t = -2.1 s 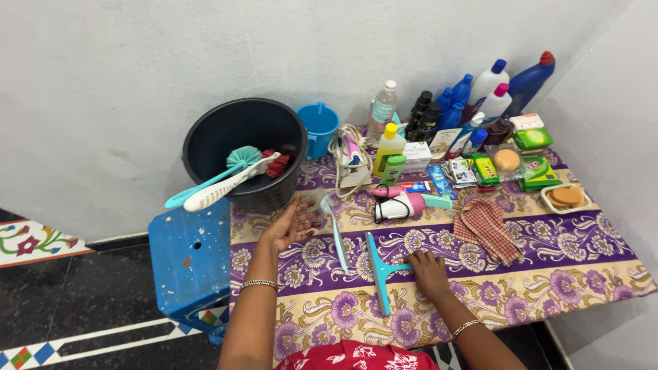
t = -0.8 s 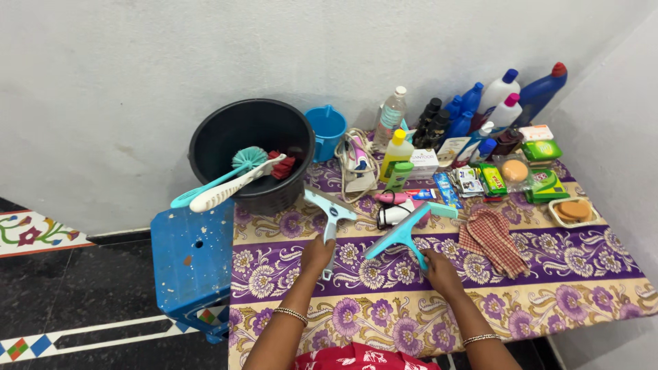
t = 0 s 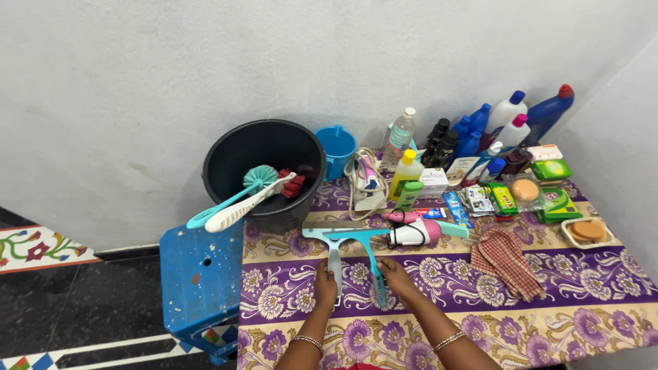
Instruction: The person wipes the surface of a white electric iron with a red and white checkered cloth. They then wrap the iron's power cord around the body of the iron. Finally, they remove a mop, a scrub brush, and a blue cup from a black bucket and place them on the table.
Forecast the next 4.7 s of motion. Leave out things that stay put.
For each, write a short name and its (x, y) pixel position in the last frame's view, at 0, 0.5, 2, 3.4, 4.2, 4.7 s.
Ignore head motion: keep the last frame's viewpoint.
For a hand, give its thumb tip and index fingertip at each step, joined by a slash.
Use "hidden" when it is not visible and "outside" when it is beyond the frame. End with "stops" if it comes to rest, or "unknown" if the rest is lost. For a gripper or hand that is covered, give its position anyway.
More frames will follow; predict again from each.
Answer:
teal squeegee: (363, 239) (339, 233) stops
red and white checkered cloth: (506, 263) (506, 263) (506, 263) (506, 263) (519, 275) (545, 275)
mint green comb: (453, 229) (453, 229) (453, 229) (428, 228) (436, 229) (440, 229)
pink and white hair dryer: (414, 232) (414, 232) (414, 232) (387, 236) (392, 235) (392, 235)
left hand: (330, 270)/(328, 258) (341, 267)/(341, 261) (363, 249)/(364, 231) (423, 242)/(427, 225) (453, 245)/(453, 227) (455, 255)/(449, 232)
right hand: (379, 265)/(372, 264) (342, 251)/(344, 245) (418, 282)/(416, 268) (454, 244)/(443, 229) (509, 260)/(501, 249) (505, 246)/(499, 239)

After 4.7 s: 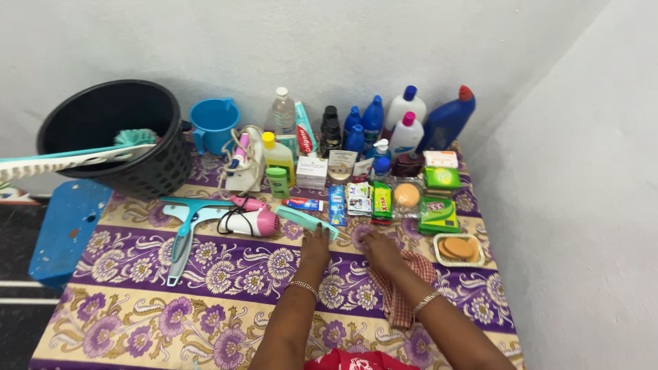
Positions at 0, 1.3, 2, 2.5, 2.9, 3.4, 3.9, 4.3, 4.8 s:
teal and red Colgate toothpaste tube: (305, 129) (305, 129) (308, 144) (308, 134) (314, 143) stops
left hand: (324, 251)/(326, 228) (322, 195)/(322, 170) (297, 154)/(295, 135) (296, 143)/(297, 127) (305, 132)/(306, 129) (305, 131)/(307, 128) (303, 130)/(308, 120) stops
right hand: (363, 249)/(361, 241) (330, 240)/(334, 220) (301, 123)/(297, 123) (309, 125)/(310, 117) (317, 133)/(318, 130) (319, 134)/(318, 131) (320, 131)/(318, 125) (320, 132)/(318, 123) (319, 128)/(316, 112)

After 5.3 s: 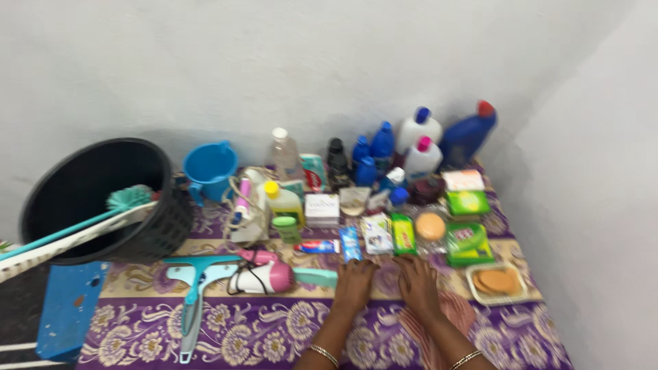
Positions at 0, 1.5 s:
red and white checkered cloth: (440, 324) (261, 328)
left hand: (366, 280)/(376, 266) (277, 345)/(274, 318)
right hand: (402, 275)/(397, 257) (336, 294)/(330, 271)

